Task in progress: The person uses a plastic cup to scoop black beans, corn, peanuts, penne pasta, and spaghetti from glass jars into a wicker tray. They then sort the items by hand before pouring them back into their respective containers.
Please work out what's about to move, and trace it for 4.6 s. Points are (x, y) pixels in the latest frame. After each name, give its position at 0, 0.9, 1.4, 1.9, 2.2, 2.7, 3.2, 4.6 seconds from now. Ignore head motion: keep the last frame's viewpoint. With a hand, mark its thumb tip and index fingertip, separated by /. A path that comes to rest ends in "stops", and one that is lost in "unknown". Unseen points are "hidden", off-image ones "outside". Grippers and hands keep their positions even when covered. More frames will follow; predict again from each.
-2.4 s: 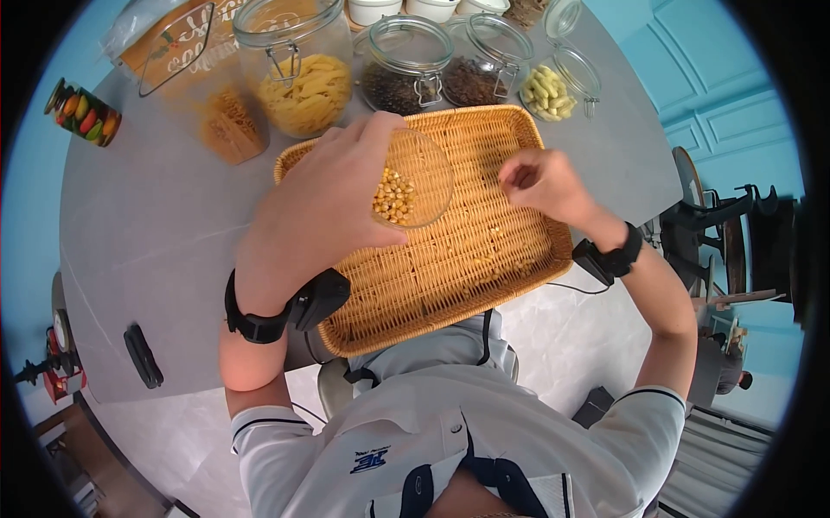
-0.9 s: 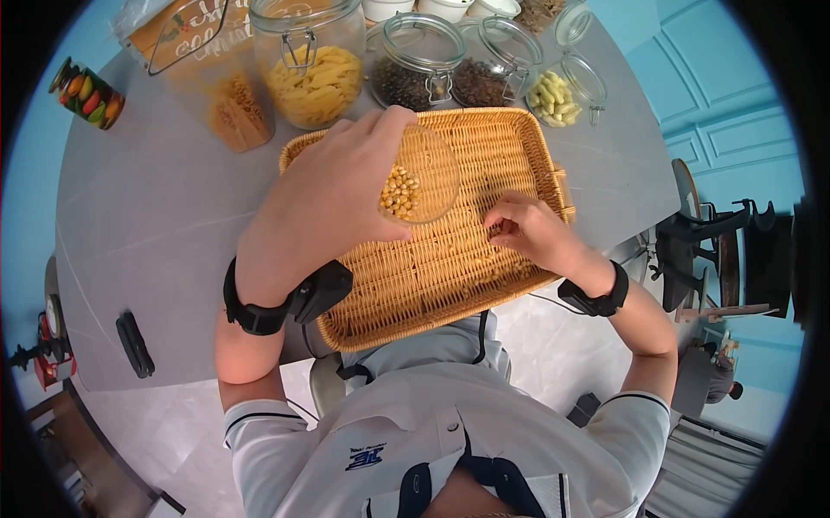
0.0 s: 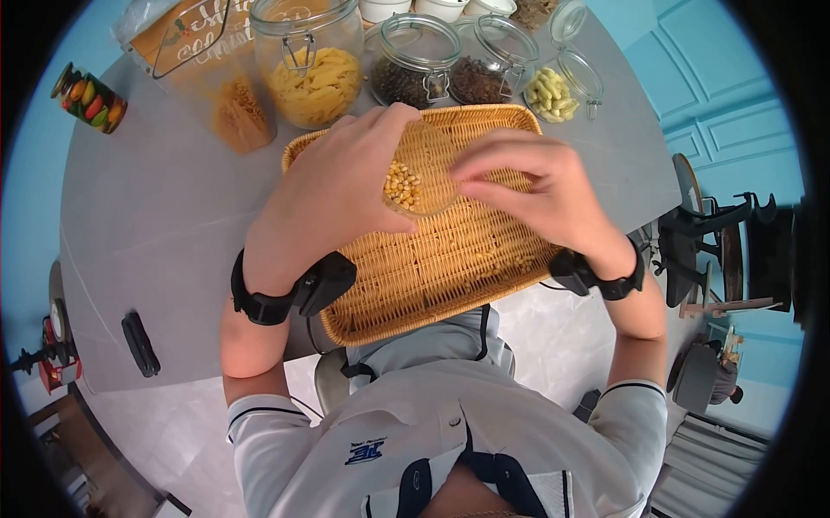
right hand: (459, 197)/(450, 180) (509, 260)/(496, 251) (520, 204)/(519, 191) (495, 196)/(489, 186) (482, 264)/(468, 246) (507, 276)/(484, 275) (511, 265)/(508, 259) (495, 236)/(489, 224)

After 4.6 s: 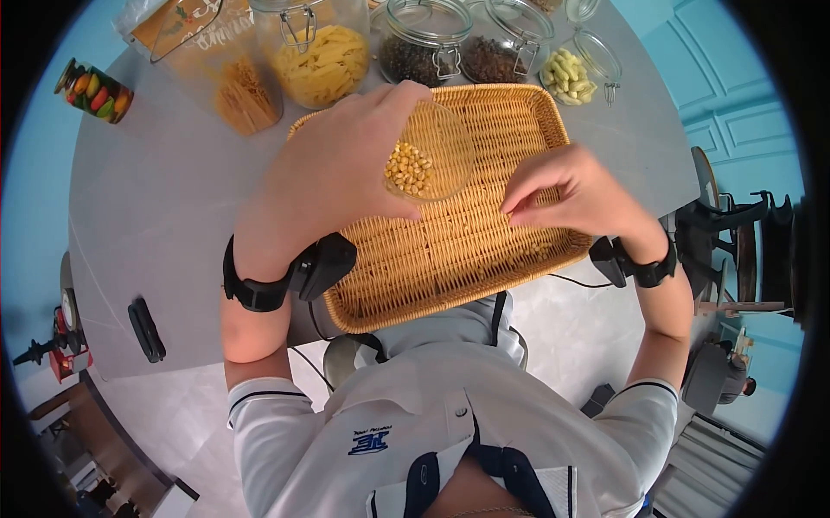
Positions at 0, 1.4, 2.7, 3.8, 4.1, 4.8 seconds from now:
right hand: (511, 218)/(505, 206) (489, 276)/(486, 272) (509, 188)/(500, 182) (485, 276)/(482, 267) (485, 276)/(482, 268) (492, 269)/(485, 260)

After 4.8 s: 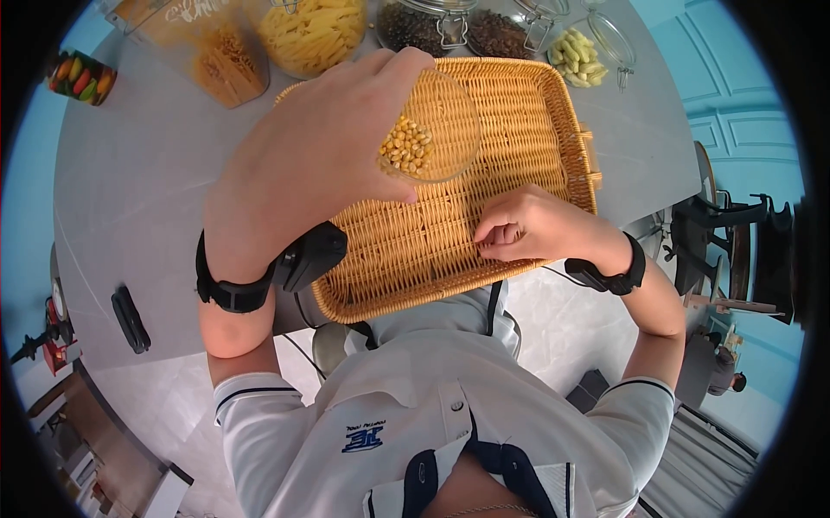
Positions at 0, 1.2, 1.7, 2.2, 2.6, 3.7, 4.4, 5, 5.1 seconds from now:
left hand: (413, 194)/(426, 70) (412, 192)/(436, 69) (416, 196)/(442, 65) (415, 196)/(445, 65) (417, 196)/(450, 66) (416, 198)/(439, 67) stops
right hand: (492, 255)/(486, 245) (542, 169)/(538, 158) (525, 211)/(514, 201) (505, 253)/(500, 244) (510, 150)/(497, 138) (549, 231)/(546, 224) (546, 175)/(544, 163) (483, 124)/(458, 108) (520, 114)/(494, 100)

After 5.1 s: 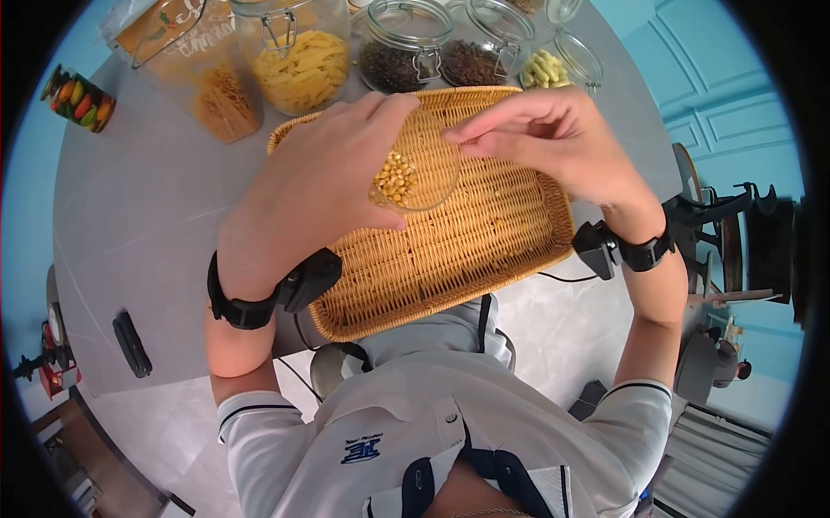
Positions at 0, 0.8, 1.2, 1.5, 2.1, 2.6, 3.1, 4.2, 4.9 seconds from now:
right hand: (485, 140)/(462, 130) (519, 223)/(500, 203) (506, 218)/(498, 208) (506, 214)/(499, 205) (518, 190)/(517, 184) (524, 227)/(527, 220) (523, 205)/(521, 198) (534, 252)/(528, 243) (515, 259)/(506, 253)

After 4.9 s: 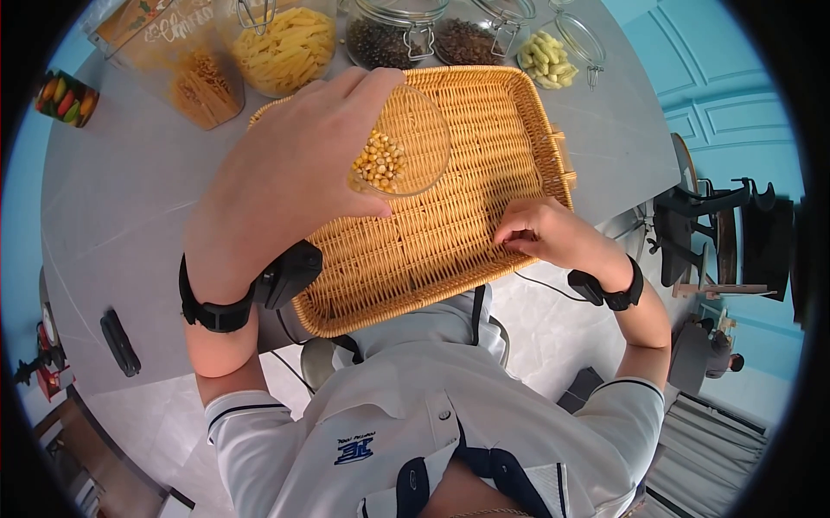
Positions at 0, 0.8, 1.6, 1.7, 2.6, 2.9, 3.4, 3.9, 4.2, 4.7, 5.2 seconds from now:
left hand: (380, 208)/(400, 77) (380, 209)/(397, 78) (398, 208)/(430, 79) (398, 207)/(429, 79) (393, 208)/(420, 82) unknown
right hand: (512, 247)/(502, 241) (524, 235)/(515, 230) (454, 172)/(437, 158) (458, 170)/(446, 157) (505, 252)/(500, 246) (500, 257)/(490, 252) (497, 248)/(487, 246) (498, 241)/(489, 235) (517, 190)/(510, 181) (456, 117)/(448, 106) (447, 101)/(439, 88)

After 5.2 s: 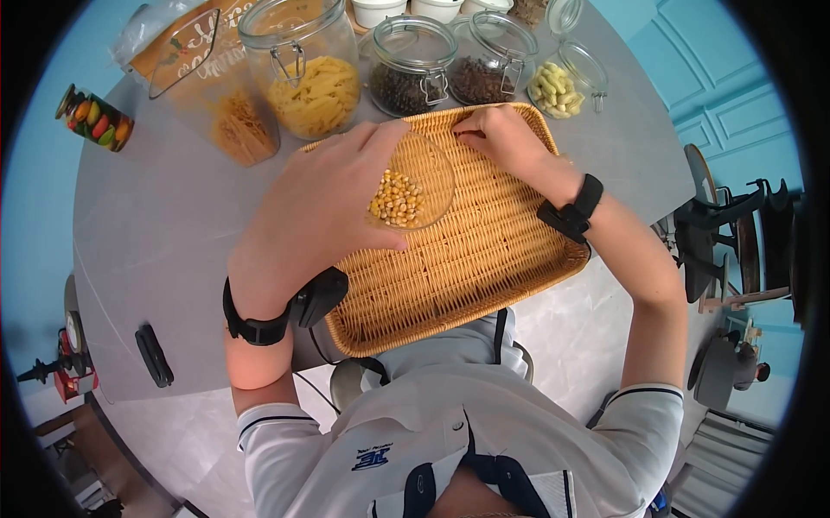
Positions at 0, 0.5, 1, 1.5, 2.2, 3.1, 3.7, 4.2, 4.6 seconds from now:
right hand: (464, 139)/(455, 127) (464, 141)/(458, 130) (466, 143)/(458, 135) (465, 140)/(461, 133) (473, 145)/(465, 136) (464, 142)/(454, 133) (457, 139)/(456, 129) (487, 157)/(488, 148) (445, 35)/(442, 21)

